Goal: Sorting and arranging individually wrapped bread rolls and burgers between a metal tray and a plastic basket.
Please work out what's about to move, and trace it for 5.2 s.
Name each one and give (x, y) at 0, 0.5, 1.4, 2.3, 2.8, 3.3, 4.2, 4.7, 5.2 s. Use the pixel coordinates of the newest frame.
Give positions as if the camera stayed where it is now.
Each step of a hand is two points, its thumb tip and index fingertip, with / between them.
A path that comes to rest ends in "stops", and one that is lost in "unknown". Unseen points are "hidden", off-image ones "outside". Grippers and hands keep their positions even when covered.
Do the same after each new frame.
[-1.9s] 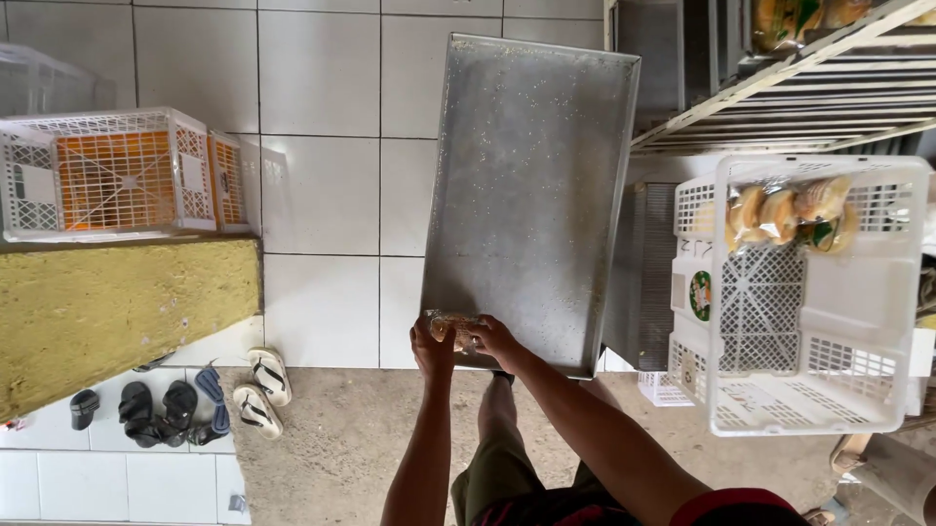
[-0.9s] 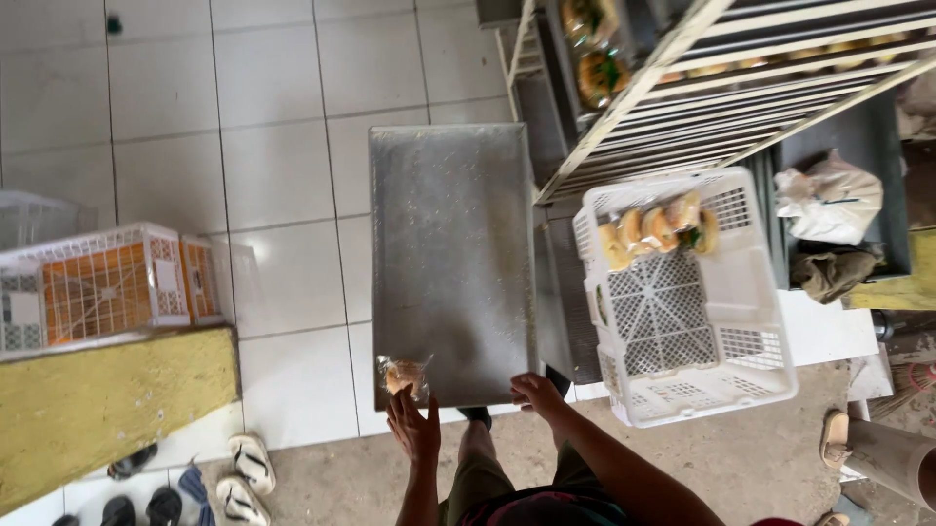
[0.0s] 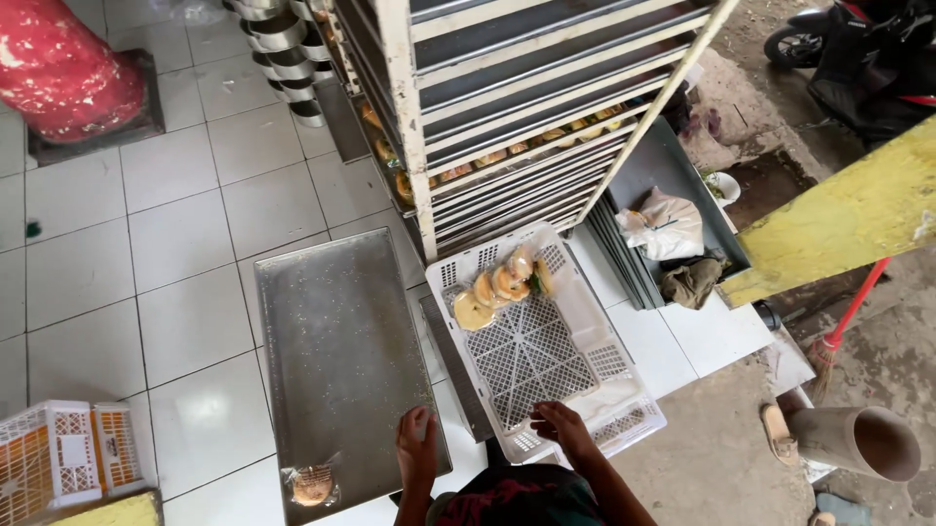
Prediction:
wrapped golden-brown bread roll: (519, 264) (519, 264) (517, 249) (527, 334) (501, 398) (450, 439) (399, 466) (393, 450) (406, 449)
left hand: (434, 417)/(426, 407) (492, 306)/(489, 308) (515, 257)/(508, 258) (503, 321)/(503, 329) (479, 400)/(480, 393) (445, 448)/(432, 434) (402, 478)/(380, 456) (401, 465)/(370, 445) (420, 463)/(390, 447)
right hand: (545, 407)/(533, 405) (556, 305)/(551, 307) (511, 264)/(515, 243) (561, 325)/(549, 324) (530, 381)/(520, 374) (469, 431)/(467, 404) (409, 449)/(416, 420) (400, 439)/(417, 423) (421, 440)/(437, 433)

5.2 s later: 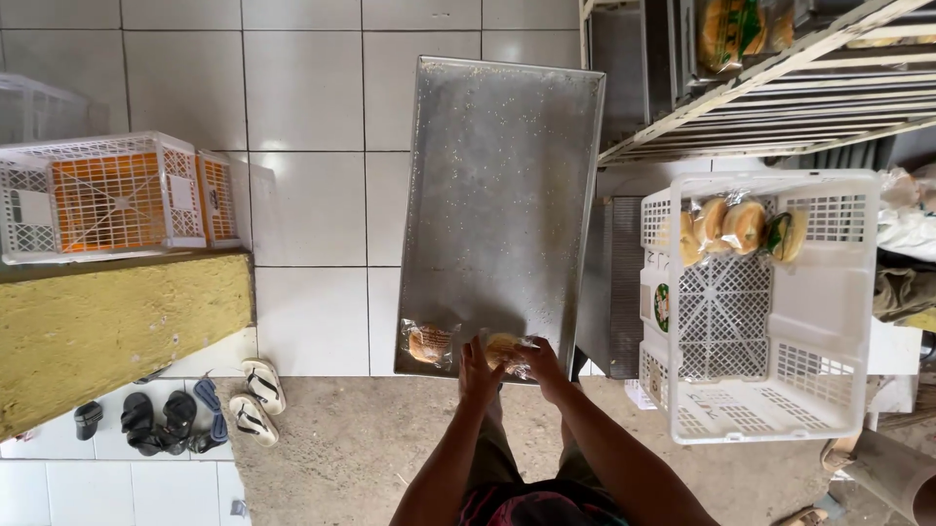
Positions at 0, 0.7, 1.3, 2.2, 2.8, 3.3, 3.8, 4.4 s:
wrapped golden-brown bread roll: (500, 349) (492, 343) (462, 340) stops
wrapped bun with green label: (785, 237) (785, 237) (785, 237) (785, 237) (785, 237) (773, 217) (747, 206) (733, 231)
left hand: (508, 368)/(482, 336) (512, 356)/(475, 333) (485, 387)/(456, 358) (487, 390)/(478, 390) (675, 312)/(675, 305) (779, 229)/(750, 213) (823, 217)/(762, 204) (777, 212)/(738, 210)
right hand: (517, 344)/(530, 339) (522, 340)/(522, 341) (557, 394)/(553, 393) (671, 437)/(659, 438) (807, 385)/(808, 381) (800, 257)/(828, 231) (763, 240)/(788, 209) (760, 242)/(778, 234)

